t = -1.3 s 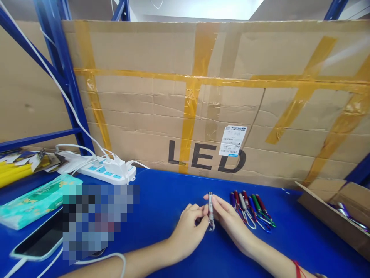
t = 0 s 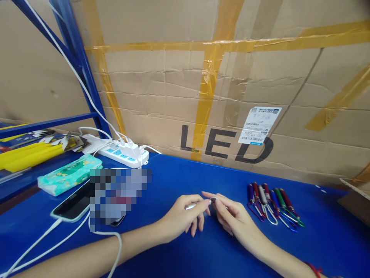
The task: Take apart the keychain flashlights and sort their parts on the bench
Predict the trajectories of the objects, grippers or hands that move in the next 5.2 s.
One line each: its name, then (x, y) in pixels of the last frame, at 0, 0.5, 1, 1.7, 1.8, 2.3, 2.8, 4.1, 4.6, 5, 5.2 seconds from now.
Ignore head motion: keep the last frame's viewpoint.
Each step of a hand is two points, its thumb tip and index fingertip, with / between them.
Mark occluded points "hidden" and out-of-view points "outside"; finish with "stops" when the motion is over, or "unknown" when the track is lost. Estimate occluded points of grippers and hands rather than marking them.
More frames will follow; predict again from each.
silver flashlight body: (193, 205) (192, 209) (192, 213) (196, 218) (196, 217) (198, 210) (196, 206) hidden hidden hidden (197, 210)
silver carabiner clip: hidden (212, 214) (204, 221) (212, 225) (211, 224) (217, 204) (213, 202) (208, 219) (211, 221) (211, 210) (212, 205)
silver flashlight end cap: (212, 200) hidden hidden hidden hidden (210, 204) (207, 200) hidden hidden hidden (208, 208)
left hand: (210, 197)/(207, 213) (209, 203)/(202, 215) (201, 208)/(201, 219) (204, 214)/(196, 226) (205, 213)/(197, 225) (205, 207)/(206, 208) (202, 203)/(204, 204) (203, 209)/(200, 221) (204, 212)/(194, 223) (205, 211)/(198, 222) (204, 208)/(203, 214)
right hand: (214, 197)/(201, 193) (209, 213)/(196, 206) (206, 221)/(201, 218) (209, 223)/(209, 233) (209, 222)/(209, 230) (215, 209)/(209, 206) (214, 205)/(212, 215) (209, 220)/(206, 217) (210, 221)/(204, 217) (212, 218)/(205, 216) (215, 210)/(207, 205)

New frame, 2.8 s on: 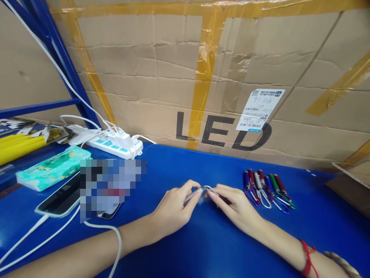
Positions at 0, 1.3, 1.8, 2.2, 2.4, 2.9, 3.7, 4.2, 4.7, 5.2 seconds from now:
silver flashlight body: (193, 195) hidden hidden hidden (194, 199) (198, 202) (198, 198) (199, 200) (193, 192) (198, 197)
silver carabiner clip: (210, 191) (205, 208) (208, 210) (208, 199) (209, 194) (209, 192) (207, 188) (206, 186) (216, 178) (214, 179)
silver flashlight end cap: (203, 189) hidden hidden hidden (205, 196) (206, 196) (206, 191) (206, 194) (199, 184) (204, 193)
left hand: (199, 192)/(201, 193) (200, 197)/(197, 209) (201, 201)/(191, 211) (202, 200)/(194, 211) (201, 197)/(200, 202) (202, 202)/(201, 202) (202, 198)/(201, 201) (203, 201)/(203, 201) (198, 190)/(197, 193) (201, 198)/(201, 196)
right hand: (211, 193)/(209, 203) (206, 209)/(203, 205) (207, 210)/(201, 206) (209, 206)/(202, 204) (212, 198)/(204, 194) (215, 196)/(204, 190) (211, 192)/(204, 190) (209, 190)/(201, 188) (219, 182)/(211, 169) (204, 190)/(198, 196)

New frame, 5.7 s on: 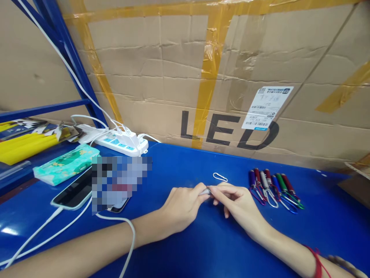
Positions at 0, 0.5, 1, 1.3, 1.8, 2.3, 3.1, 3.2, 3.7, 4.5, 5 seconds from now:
silver flashlight body: (203, 192) (203, 188) (201, 193) (201, 192) (200, 190) (195, 185) (191, 184) stops
silver flashlight end cap: (209, 190) (215, 183) (211, 186) (212, 186) (212, 187) (209, 187) hidden hidden hidden (208, 186) (208, 186)
left hand: (204, 194)/(203, 198) (203, 188)/(201, 197) (204, 194)/(210, 194) (202, 190)/(209, 193) (199, 188)/(208, 189) (192, 187)/(203, 184) (203, 198)/(211, 199) (207, 205)/(215, 206) (209, 211)/(219, 206) stops
right hand: (209, 190)/(203, 193) (216, 182)/(209, 181) (212, 184)/(206, 184) (213, 184)/(207, 184) (212, 183)/(207, 184) (210, 186)/(207, 187) (212, 189)/(208, 188) (213, 187)/(208, 186) (214, 183)/(209, 182) stops

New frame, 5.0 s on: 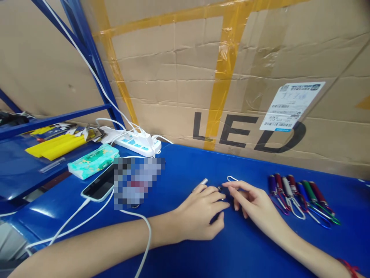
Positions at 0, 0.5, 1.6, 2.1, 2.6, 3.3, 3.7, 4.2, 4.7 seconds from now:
purple flashlight body: (272, 184) (272, 184) (272, 184) (269, 180) (267, 178) (231, 199) (216, 194) (218, 190) (212, 203)
purple carabiner with end cap: (279, 204) (279, 204) (279, 204) hidden hidden hidden (236, 194) (231, 191) (225, 204)
left hand: (223, 213)/(231, 210) (223, 212)/(229, 209) (212, 198)/(216, 184) (215, 194)/(220, 183) (216, 195)/(222, 185) (219, 198)/(224, 176) (211, 193)/(209, 202) (211, 191)/(222, 188) (219, 198)/(215, 209)
right hand: (228, 187)/(221, 186) (228, 187)/(222, 186) (225, 193)/(217, 185) (249, 182)/(242, 175) (274, 185)/(272, 186) (229, 202)/(220, 190) (229, 195)/(221, 187) (237, 188)/(222, 183) (226, 203)/(212, 189)

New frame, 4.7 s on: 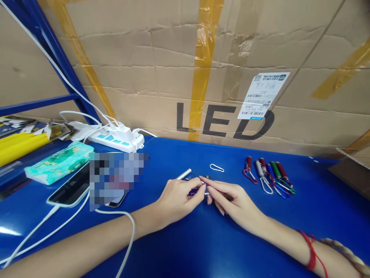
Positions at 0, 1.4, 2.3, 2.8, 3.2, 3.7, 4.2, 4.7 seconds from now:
purple flashlight body: (194, 191) (194, 192) (197, 173) (190, 175) (189, 174) (197, 185) (195, 176) (198, 177)
purple carabiner with end cap: (206, 191) (214, 193) (218, 171) (214, 172) stops
left hand: (202, 185)/(198, 196) (203, 185)/(196, 196) (196, 174)/(205, 164) (190, 179)/(203, 177) (184, 180)/(200, 175) (197, 182)/(204, 177) (194, 177)/(199, 167) (196, 176)/(203, 176)
right hand: (208, 189)/(195, 178) (209, 194)/(204, 188) (217, 172)/(213, 166) (216, 175)/(211, 168) (216, 176)/(211, 170) stops

